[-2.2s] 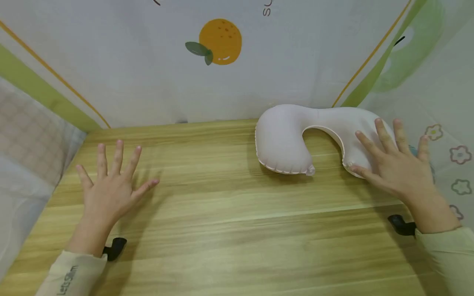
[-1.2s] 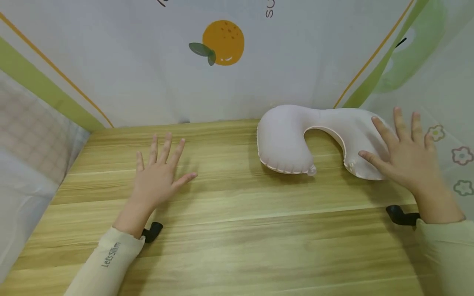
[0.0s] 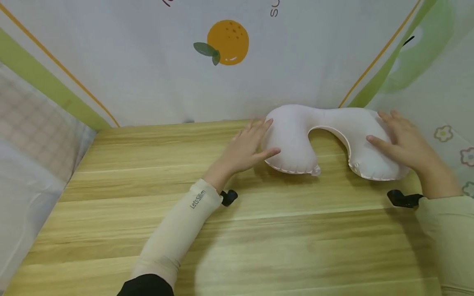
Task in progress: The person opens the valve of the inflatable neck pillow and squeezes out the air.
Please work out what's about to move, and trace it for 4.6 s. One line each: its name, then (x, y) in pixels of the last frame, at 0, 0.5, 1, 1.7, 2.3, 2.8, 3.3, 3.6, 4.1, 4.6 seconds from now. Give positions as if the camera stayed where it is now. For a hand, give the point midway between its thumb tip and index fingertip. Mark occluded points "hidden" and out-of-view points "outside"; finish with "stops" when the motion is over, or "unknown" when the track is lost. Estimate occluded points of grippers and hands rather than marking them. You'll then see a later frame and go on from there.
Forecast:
pale pink inflatable neck pillow: (327, 118) (329, 118) (327, 119) (317, 122) (306, 125) (296, 130) (287, 133) (282, 136) (273, 140) (268, 146)

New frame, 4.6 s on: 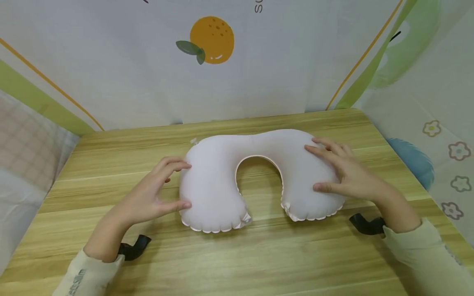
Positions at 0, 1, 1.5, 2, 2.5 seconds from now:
pale pink inflatable neck pillow: (256, 146) (247, 157) stops
left hand: (187, 187) (172, 202) (162, 173) (170, 153) (177, 152)
right hand: (306, 167) (301, 180) (297, 162) (267, 142) (232, 137)

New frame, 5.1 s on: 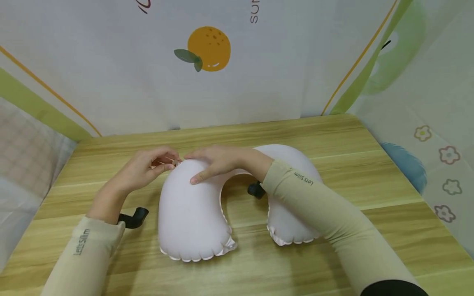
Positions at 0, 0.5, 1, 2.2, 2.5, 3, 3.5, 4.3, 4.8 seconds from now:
left hand: (173, 165) (172, 167) (171, 169) (169, 167) (173, 166) (175, 173) (177, 175) (179, 177) (180, 179)

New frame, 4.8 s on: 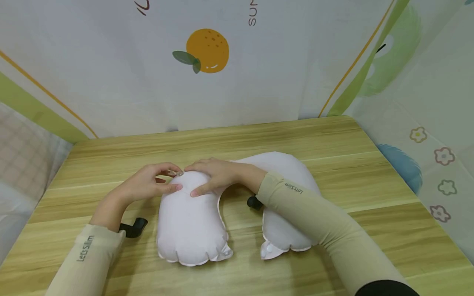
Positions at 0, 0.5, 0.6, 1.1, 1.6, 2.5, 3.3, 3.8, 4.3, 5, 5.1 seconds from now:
left hand: (178, 180) (179, 182) (179, 182) (178, 182) (166, 189) (176, 193) (178, 196) (178, 197) stops

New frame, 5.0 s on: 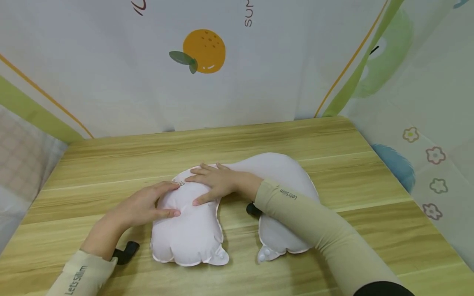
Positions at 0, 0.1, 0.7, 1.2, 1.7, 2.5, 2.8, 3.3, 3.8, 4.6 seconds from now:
left hand: (176, 199) (176, 199) (177, 201) (177, 202) (177, 202) (182, 206) (182, 209) stops

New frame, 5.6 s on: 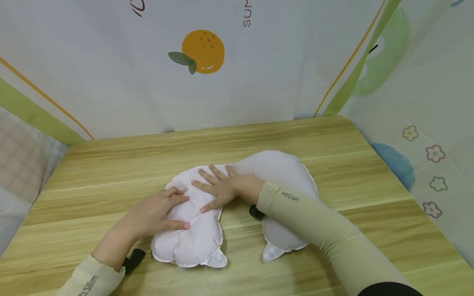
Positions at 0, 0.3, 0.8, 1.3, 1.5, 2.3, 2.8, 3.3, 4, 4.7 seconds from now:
left hand: (186, 212) (186, 212) (186, 212) (181, 199) (179, 193) (188, 189) (189, 192) (189, 193) unknown
right hand: (192, 196) (192, 195) (192, 195) (203, 184) (222, 173) (271, 197) (269, 202) (268, 203) stops

